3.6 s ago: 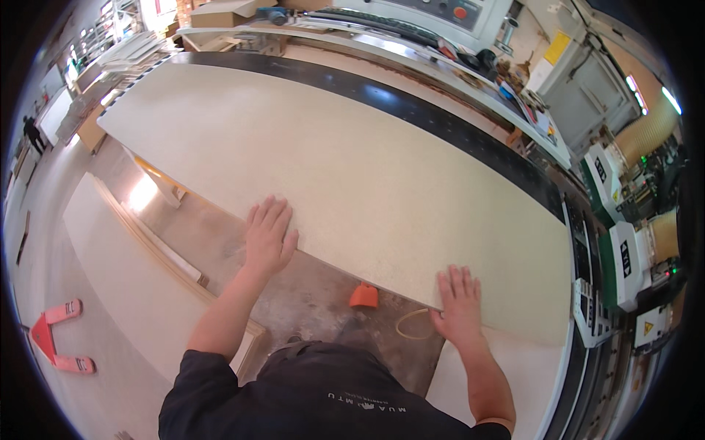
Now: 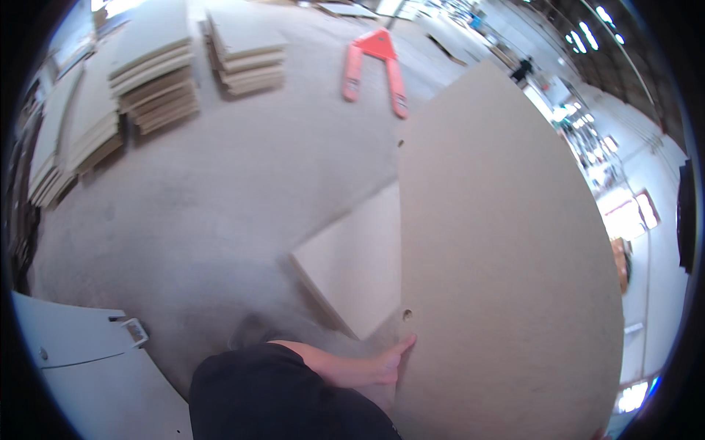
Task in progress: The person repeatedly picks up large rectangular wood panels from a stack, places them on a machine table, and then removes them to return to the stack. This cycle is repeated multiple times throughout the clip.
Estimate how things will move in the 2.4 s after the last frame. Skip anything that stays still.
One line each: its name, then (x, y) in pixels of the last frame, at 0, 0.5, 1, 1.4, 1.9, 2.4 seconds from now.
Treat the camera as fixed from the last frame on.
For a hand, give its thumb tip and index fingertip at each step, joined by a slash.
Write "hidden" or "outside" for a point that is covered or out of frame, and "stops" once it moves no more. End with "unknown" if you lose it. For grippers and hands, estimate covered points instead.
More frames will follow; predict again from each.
large beige wood panel: (507, 297) (363, 199) (334, 138) (325, 110) (294, 86) (282, 83)
left hand: (414, 332)/(425, 340) (286, 271)/(306, 279) (266, 180)/(284, 190) (265, 132)/(279, 142) (248, 90)/(258, 97) (250, 115)/(259, 122)

